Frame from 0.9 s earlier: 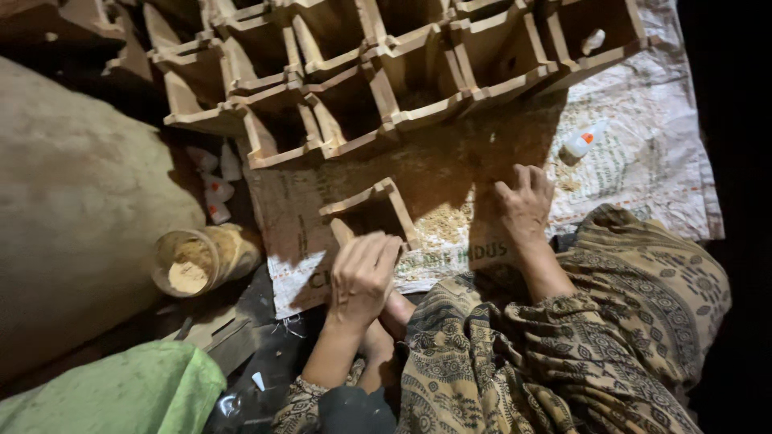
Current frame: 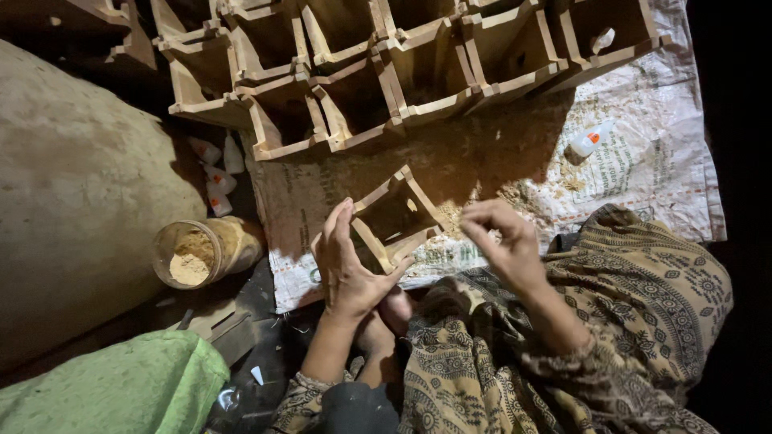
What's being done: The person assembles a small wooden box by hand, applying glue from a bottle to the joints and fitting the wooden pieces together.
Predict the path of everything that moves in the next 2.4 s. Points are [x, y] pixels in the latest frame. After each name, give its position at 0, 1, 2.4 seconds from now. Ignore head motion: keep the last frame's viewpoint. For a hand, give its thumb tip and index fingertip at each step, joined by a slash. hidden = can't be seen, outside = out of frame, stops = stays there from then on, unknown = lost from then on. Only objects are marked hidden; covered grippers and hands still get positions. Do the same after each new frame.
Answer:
small open wooden box: [394, 219] [410, 233] [416, 232]
left hand: [411, 258]/[350, 206] [414, 282]/[379, 196] [422, 280]/[377, 189]
right hand: [462, 227]/[462, 223] [457, 214]/[455, 208] [453, 200]/[451, 183]

